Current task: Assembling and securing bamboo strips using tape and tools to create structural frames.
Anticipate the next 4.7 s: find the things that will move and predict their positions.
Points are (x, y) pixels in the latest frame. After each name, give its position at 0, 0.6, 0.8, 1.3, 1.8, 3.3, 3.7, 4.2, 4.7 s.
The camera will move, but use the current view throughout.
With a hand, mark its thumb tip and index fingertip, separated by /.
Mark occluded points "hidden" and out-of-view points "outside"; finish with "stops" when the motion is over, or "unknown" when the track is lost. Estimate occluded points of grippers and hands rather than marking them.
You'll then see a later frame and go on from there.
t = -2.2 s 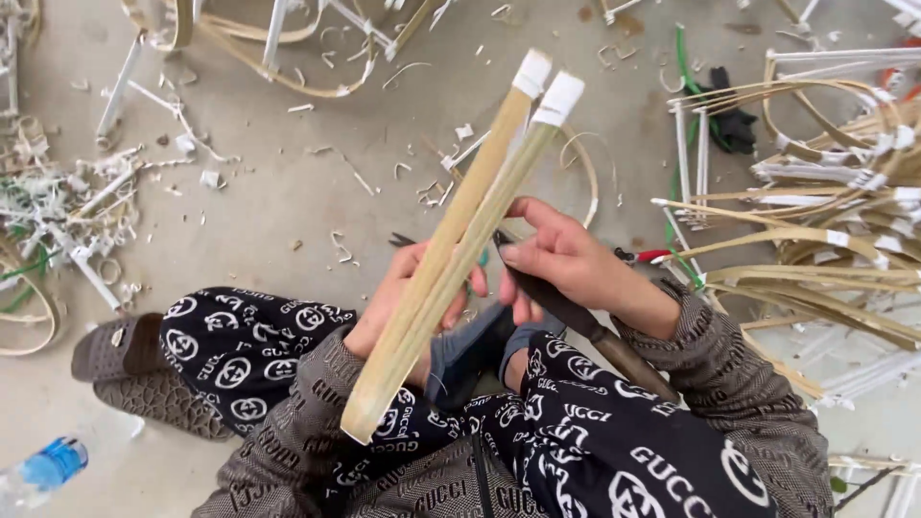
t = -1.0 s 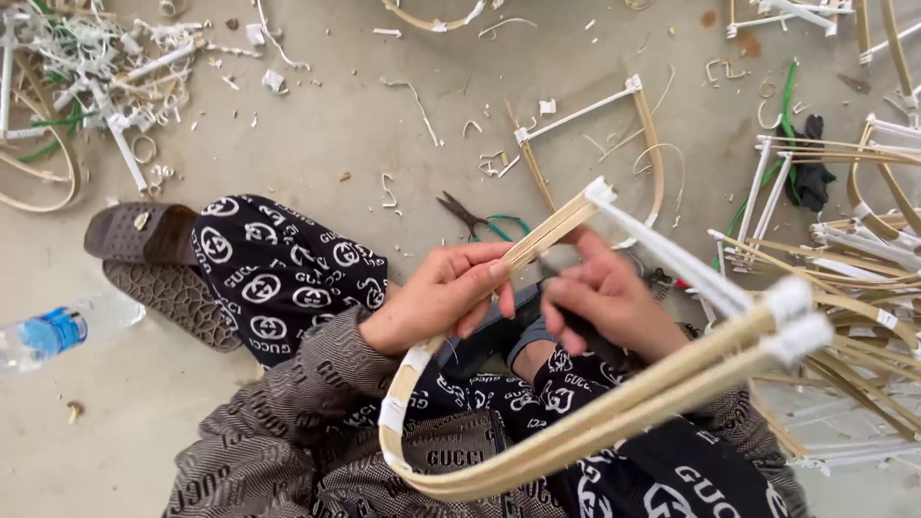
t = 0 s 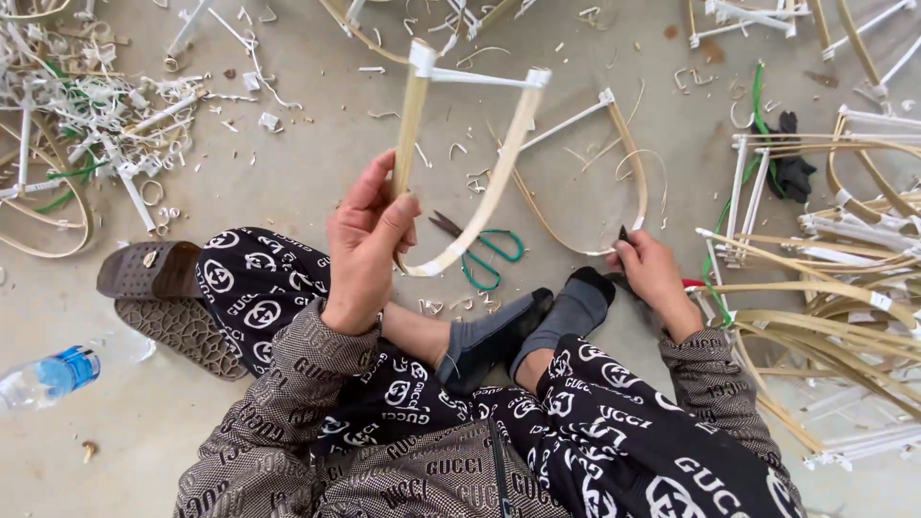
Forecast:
U-shaped bamboo frame with white crossbar: (460, 158) (563, 258) (531, 294) (441, 282) (414, 304) (456, 390) (450, 380) (444, 382) (427, 373)
red-handled pruning shears: (676, 288) (676, 288) (676, 288) (676, 288) (658, 288) (617, 254) (590, 234) (560, 249) (551, 250)
left hand: (410, 202)/(398, 151) (485, 334)/(522, 305) (516, 244)/(538, 207) (470, 185)/(486, 165) (501, 239)/(515, 234) (502, 270)/(521, 253) (490, 262)/(507, 237) (480, 262)/(500, 237) (474, 265)/(494, 241)
right hand: (618, 243)/(619, 247) (603, 184)/(591, 180) (571, 209)/(561, 203) (592, 283)/(613, 252) (617, 305)/(636, 283) (602, 276)/(614, 240) (574, 280)/(577, 215) (555, 307)/(551, 224) (538, 298)/(532, 227)

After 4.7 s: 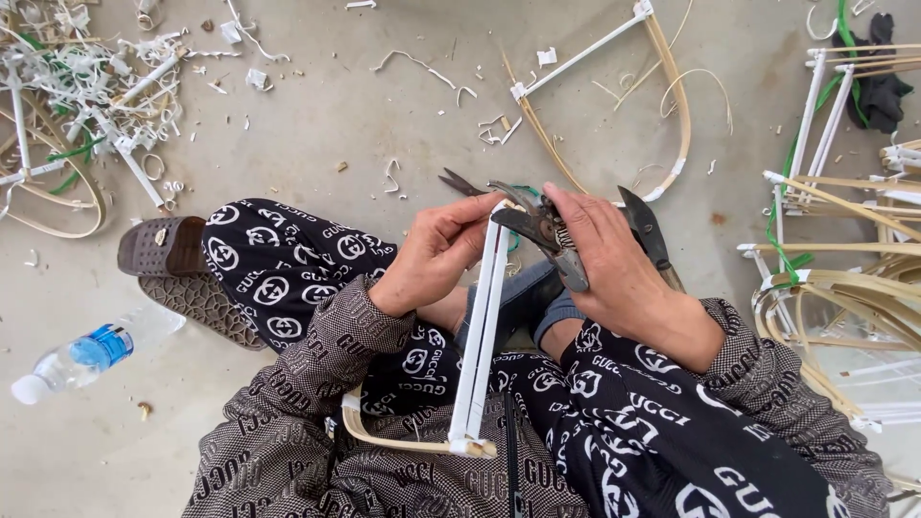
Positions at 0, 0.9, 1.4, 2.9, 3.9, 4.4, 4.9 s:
U-shaped bamboo frame with white crossbar: (443, 345) (463, 298) (460, 301) (450, 304) (440, 233) (483, 186) (540, 151)
red-handled pruning shears: (551, 230) (541, 215) (568, 211) (544, 228) (537, 208) (564, 253) (564, 253)
left hand: (489, 228)/(512, 200) (495, 209)/(513, 196) (490, 207)/(506, 190) (494, 216)/(511, 202) (424, 140)/(435, 123) (409, 140)/(401, 100) (469, 260)/(479, 180)
right hand: (563, 262)/(552, 183) (531, 233)/(537, 192) (550, 238)/(559, 193) (542, 256)/(541, 188) (539, 239)/(551, 179) (584, 225)/(558, 209) (607, 165)/(588, 141)

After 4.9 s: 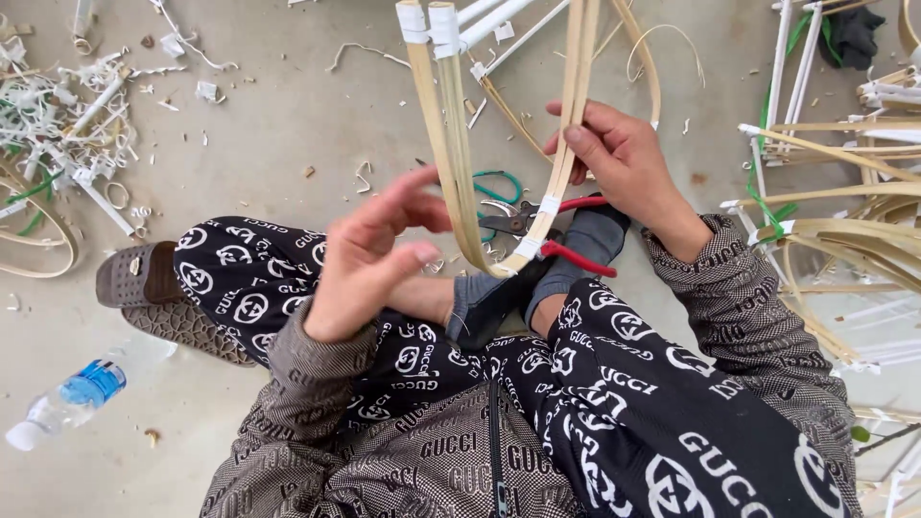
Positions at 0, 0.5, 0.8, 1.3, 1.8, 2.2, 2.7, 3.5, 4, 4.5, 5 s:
U-shaped bamboo frame with white crossbar: (501, 129) (461, 44) hidden hidden hidden hidden hidden hidden hidden hidden hidden
U-shaped bamboo frame with white crossbar: (573, 75) (573, 75) (573, 75) (642, 62) (569, 72) (589, 92) (559, 95) (543, 66) (703, 114) (623, 75) (583, 78)
left hand: (436, 253)/(435, 170) (350, 38)/(347, 1) outside (535, 200)/(529, 122) (483, 154)/(483, 101) (475, 157)/(508, 141) (472, 152)/(483, 120) (433, 147)/(438, 76) (516, 277)/(539, 250) (489, 244)/(511, 216) (466, 240)/(486, 220)
right hand: (571, 134)/(549, 113) (694, 81)/(672, 68) (654, 110)/(671, 102) (702, 56)/(713, 55) (692, 118)/(672, 97) (685, 119)/(668, 102) (685, 129)/(658, 119) (634, 158)/(610, 130) (598, 149)/(607, 101) (628, 116)/(633, 69) outside

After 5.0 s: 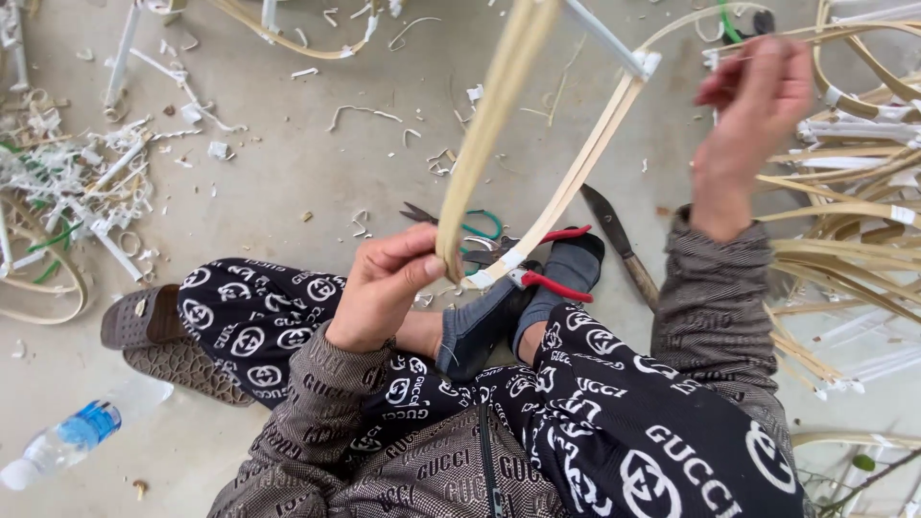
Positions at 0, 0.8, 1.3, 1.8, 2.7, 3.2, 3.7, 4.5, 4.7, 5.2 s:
U-shaped bamboo frame with white crossbar: (540, 129) (469, 212) (465, 258) (485, 239) (540, 254) (484, 210) (453, 208) (466, 138) (469, 171) (476, 129)
left hand: (446, 272)/(464, 253) (477, 262)/(468, 226) (517, 298)/(508, 260) (417, 171)/(434, 130) (481, 211)/(498, 195) (491, 245)/(501, 235) (488, 260)/(496, 254) (394, 208)/(391, 176) (392, 217)/(391, 181) (466, 242)/(465, 228)
right hand: (769, 42)/(746, 54) (533, 229)/(540, 197) (532, 292)/(541, 254) (599, 162)/(584, 114) (511, 168)/(513, 148) (532, 147)/(535, 120) (536, 155)/(523, 147) (612, 133)/(607, 93) (519, 202)/(512, 155) (504, 226)/(494, 191)

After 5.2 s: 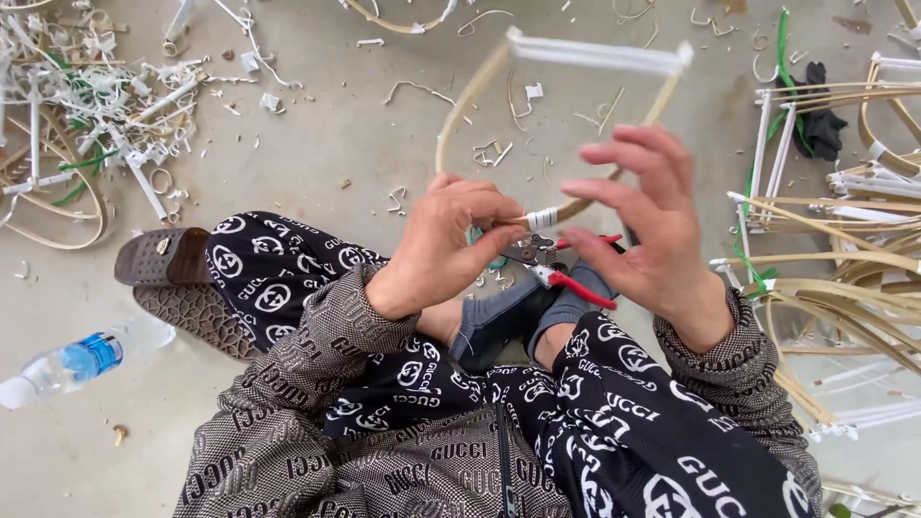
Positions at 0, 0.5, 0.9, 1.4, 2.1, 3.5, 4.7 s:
U-shaped bamboo frame with white crossbar: (554, 129) (503, 103) (511, 111) (531, 104) (496, 113) (436, 161) (453, 161)
red-handled pruning shears: (547, 260) (547, 260) (547, 260) (547, 260) (547, 260) (581, 234) (611, 223)
left hand: (517, 237)/(520, 223) (533, 226)/(533, 216) (541, 244)/(555, 214) (527, 232)/(541, 192) (534, 226)/(539, 205) (422, 175)/(440, 131) (473, 186)/(458, 178)
right hand: (562, 227)/(566, 190) (565, 211)/(584, 186) (579, 209)/(602, 198) (573, 204)/(593, 190) (580, 200)/(591, 182) (562, 267)/(580, 209) (493, 223)/(491, 226)

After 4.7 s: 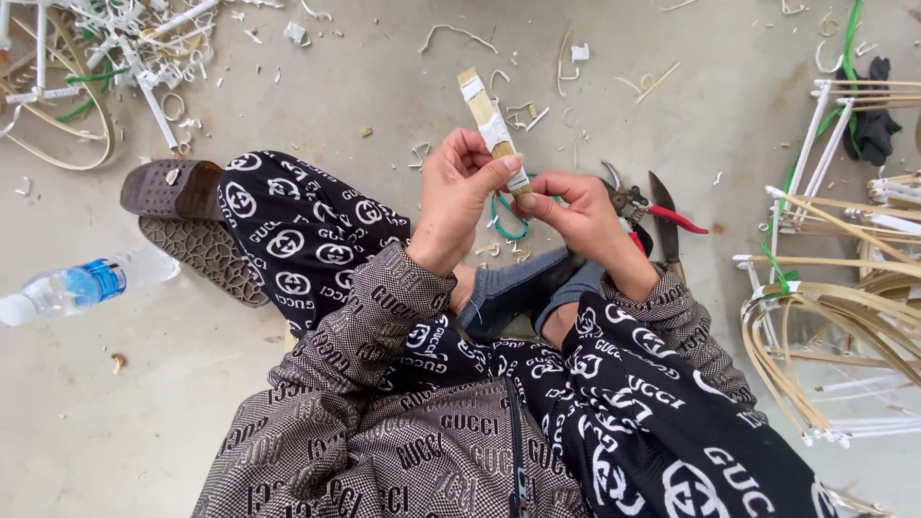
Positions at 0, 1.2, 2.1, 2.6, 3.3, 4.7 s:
U-shaped bamboo frame with white crossbar: (494, 132) (361, 96) (531, 203) (547, 207) (563, 241) (560, 92)
green-handled scissors: (502, 210) (508, 224) (531, 262) (536, 264) (525, 264) (580, 200)
left hand: (512, 162)/(496, 151) (488, 152)/(498, 113) (490, 174)/(505, 142) (493, 181)/(510, 149) (498, 184)/(511, 153) (555, 183)/(561, 96)
right hand: (526, 204)/(522, 206) (492, 203)/(501, 172) (522, 204)/(500, 210) (520, 198)/(500, 213) (515, 199)/(498, 210) (588, 162)/(622, 131)

